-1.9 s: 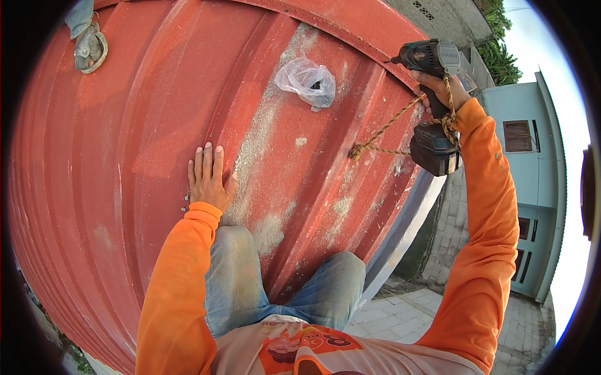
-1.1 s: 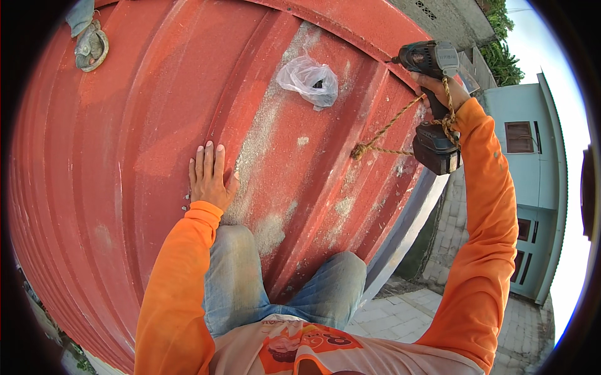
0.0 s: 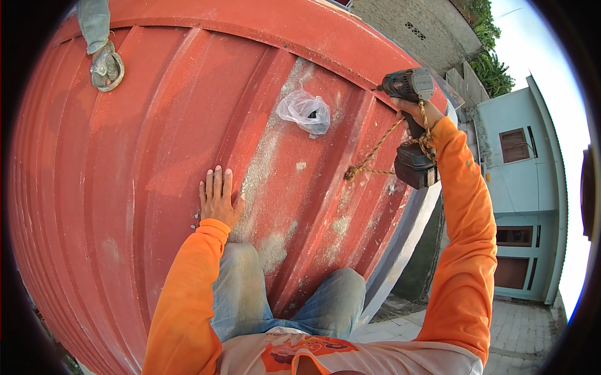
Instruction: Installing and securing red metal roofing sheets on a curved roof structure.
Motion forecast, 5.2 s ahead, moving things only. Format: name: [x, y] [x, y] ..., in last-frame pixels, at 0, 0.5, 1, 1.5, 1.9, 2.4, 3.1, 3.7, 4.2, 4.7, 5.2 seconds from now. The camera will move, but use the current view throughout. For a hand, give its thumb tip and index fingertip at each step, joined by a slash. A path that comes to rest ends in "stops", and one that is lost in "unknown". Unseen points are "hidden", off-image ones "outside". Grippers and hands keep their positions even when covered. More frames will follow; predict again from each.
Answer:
cordless drill with rope tether: [413, 117] [413, 117] [425, 180] [363, 254] [358, 243] [359, 244] [360, 245] [361, 246] [360, 247] [366, 246] [455, 193]
small roofing screw: hidden hidden hidden hidden hidden hidden hidden [343, 180] [348, 182] [360, 185] [438, 152]
right hand: [394, 97]/[400, 105] [393, 96]/[398, 106] [428, 156]/[420, 154] [374, 249]/[362, 231] [370, 237]/[353, 226] [368, 236]/[356, 219] [369, 237]/[361, 223] [370, 239]/[358, 224] [369, 239]/[358, 225] [372, 239]/[364, 225] [456, 173]/[451, 173]

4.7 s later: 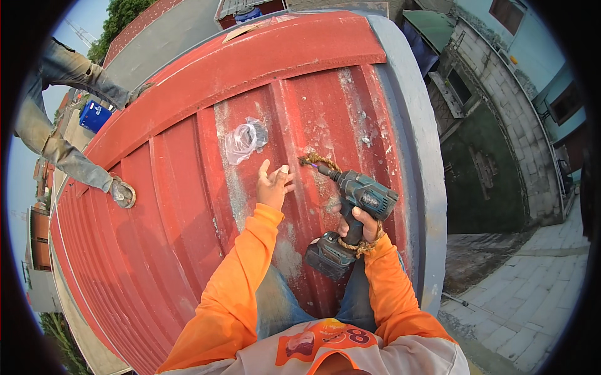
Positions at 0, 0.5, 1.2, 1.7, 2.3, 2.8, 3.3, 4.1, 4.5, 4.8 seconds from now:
cordless drill with rope tether: [355, 217] [414, 97] [399, 66] [396, 66] [397, 54] [397, 54] [400, 54] [422, 66] [448, 125] [446, 166]
small roofing screw: [307, 164] [360, 73] [353, 58] [352, 59] [352, 59] [352, 59] [354, 59] hidden hidden hidden
left hand: [278, 166]/[268, 160] [231, 211]/[208, 209] unknown
right hand: [354, 207]/[343, 197] [391, 76]/[395, 79] [372, 46]/[381, 50] [370, 47]/[380, 51] [368, 42]/[377, 46] [365, 42]/[377, 47] [367, 40]/[379, 45] [400, 49]/[405, 55] [449, 104]/[435, 94] [457, 151]/[435, 136]

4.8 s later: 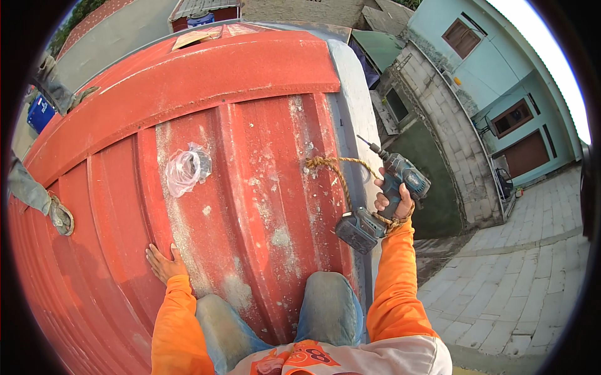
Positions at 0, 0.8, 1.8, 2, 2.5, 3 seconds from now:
cordless drill with rope tether: [393, 195] [381, 176] stops
right hand: [405, 182]/[383, 166] [394, 169]/[372, 152] [391, 171]/[371, 154] stops

